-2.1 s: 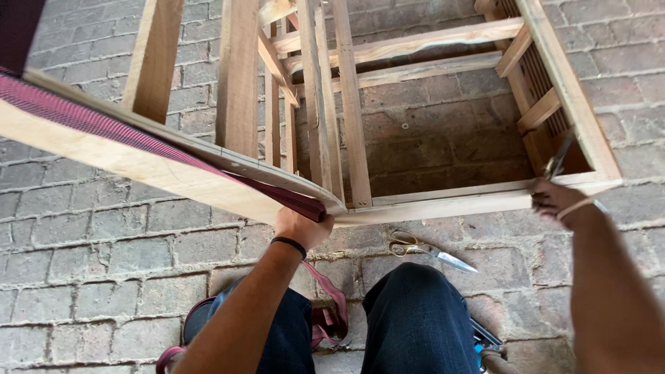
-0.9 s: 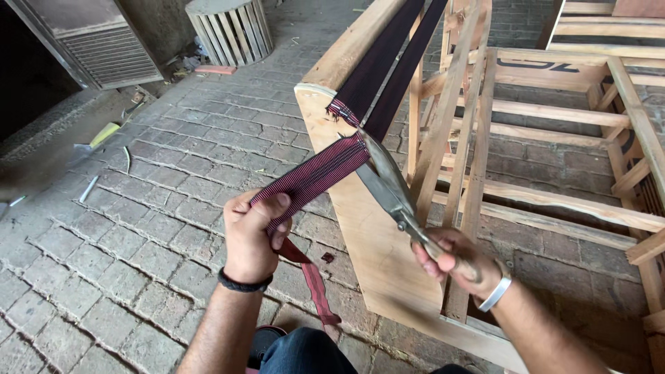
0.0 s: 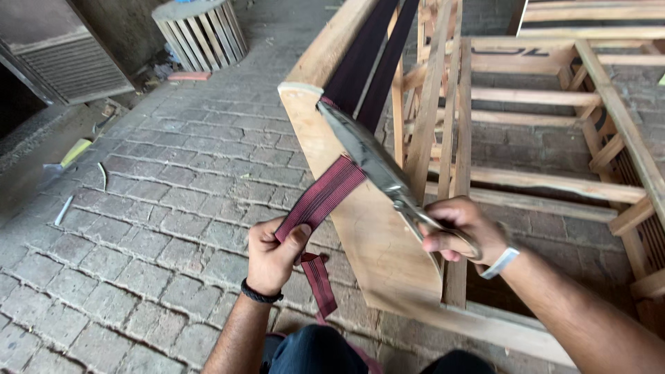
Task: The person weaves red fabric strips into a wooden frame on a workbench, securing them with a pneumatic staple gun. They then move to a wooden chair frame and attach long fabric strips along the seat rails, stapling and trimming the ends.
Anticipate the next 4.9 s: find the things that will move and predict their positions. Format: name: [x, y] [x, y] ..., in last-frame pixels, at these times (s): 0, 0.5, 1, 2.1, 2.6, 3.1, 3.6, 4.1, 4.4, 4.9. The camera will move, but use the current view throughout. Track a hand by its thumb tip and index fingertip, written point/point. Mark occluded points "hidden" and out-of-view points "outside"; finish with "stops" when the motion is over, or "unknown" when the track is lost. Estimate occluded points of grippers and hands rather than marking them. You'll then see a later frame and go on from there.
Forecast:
large dark tailor's shears: [399, 190] outside outside outside outside outside outside hidden hidden hidden
long red fabric strip: [310, 210] [448, 271] [461, 244] [469, 254] [343, 223] outside outside outside outside outside
left hand: [306, 226]/[304, 244] [452, 282]/[433, 276] [451, 237]/[440, 243] [453, 242]/[451, 244] [350, 182]/[360, 204] outside outside outside outside outside
right hand: [429, 244]/[434, 239] [619, 335]/[620, 356] outside outside outside unknown

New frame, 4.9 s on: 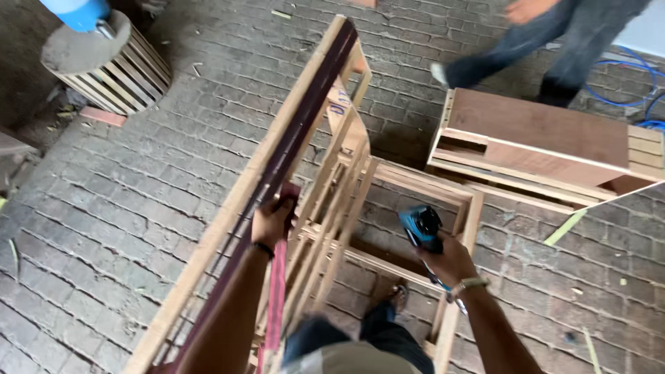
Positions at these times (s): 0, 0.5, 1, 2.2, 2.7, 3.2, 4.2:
blue pneumatic staple gun: [424, 232] [486, 88] outside outside outside outside outside
long red fabric strip: [281, 249] [323, 171] [353, 104] [361, 41] [359, 44] [360, 45] [367, 56]
left hand: [289, 201]/[294, 205] [332, 133]/[334, 137] [362, 72]/[361, 79] [362, 38]/[359, 46] [362, 42]/[359, 49] [362, 42]/[360, 50] [377, 53]/[372, 66]
right hand: [414, 251]/[424, 246] [445, 157]/[451, 156] [443, 64]/[446, 67] [386, 17]/[386, 22] [381, 29]/[382, 34] [380, 26]/[380, 31] [388, 10]/[383, 21]

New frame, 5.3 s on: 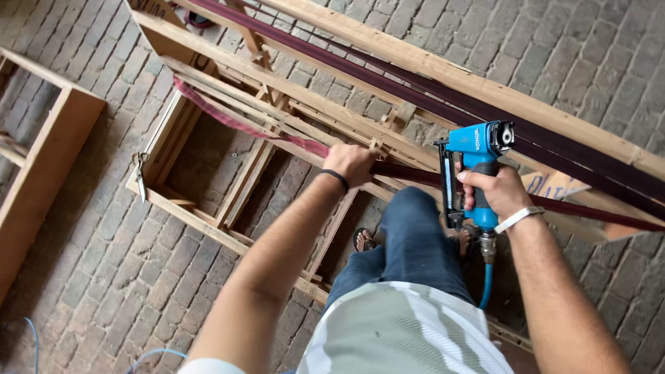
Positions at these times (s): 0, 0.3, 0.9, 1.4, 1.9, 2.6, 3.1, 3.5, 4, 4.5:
blue pneumatic staple gun: [474, 168] [417, 155] [338, 128] [260, 70] [198, 58] [159, 57] [170, 28] outside outside outside
long red fabric strip: [379, 168] [322, 164] [265, 120] [201, 74] [168, 43] [144, 25] [147, 3] outside outside outside
left hand: [367, 167]/[367, 162] [308, 158]/[305, 155] [257, 123]/[248, 118] [181, 67]/[185, 69] [159, 43]/[163, 46] [136, 29]/[144, 26] outside outside outside outside
right hand: [460, 175]/[457, 171] [404, 161]/[403, 158] [329, 133]/[332, 137] [250, 76]/[253, 77] [188, 65]/[190, 72] [153, 50]/[155, 55] [164, 19]/[165, 23] outside outside outside

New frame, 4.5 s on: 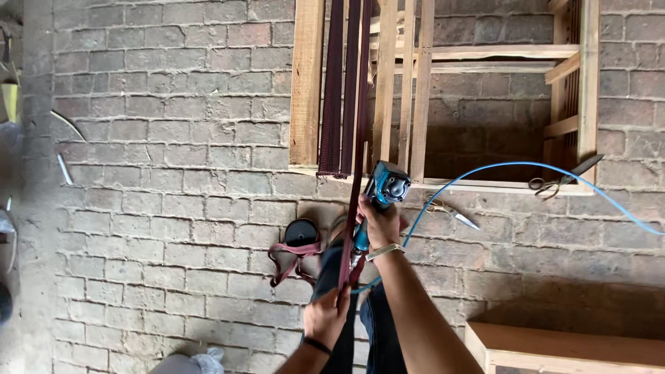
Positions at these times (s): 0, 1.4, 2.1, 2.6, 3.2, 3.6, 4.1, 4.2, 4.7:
blue pneumatic staple gun: [382, 197] [353, 239] [353, 242] [347, 224] [348, 225] [347, 225] [344, 227] [354, 234] [346, 224]
long red fabric strip: [351, 218] [349, 188] [341, 189] [334, 171] [337, 169] stops
left hand: [347, 288]/[339, 298] [350, 202]/[345, 214] [334, 208]/[332, 209] [320, 185]/[314, 185] [319, 183]/[305, 186] [319, 184]/[307, 187] [319, 181]/[311, 185] stops
right hand: [360, 195]/[362, 197] [329, 234]/[333, 230] [335, 244]/[339, 241] [335, 223]/[337, 212] [335, 225]/[337, 215] [332, 226]/[338, 213] [329, 228]/[336, 215] [337, 234]/[347, 219] [330, 226]/[338, 212]

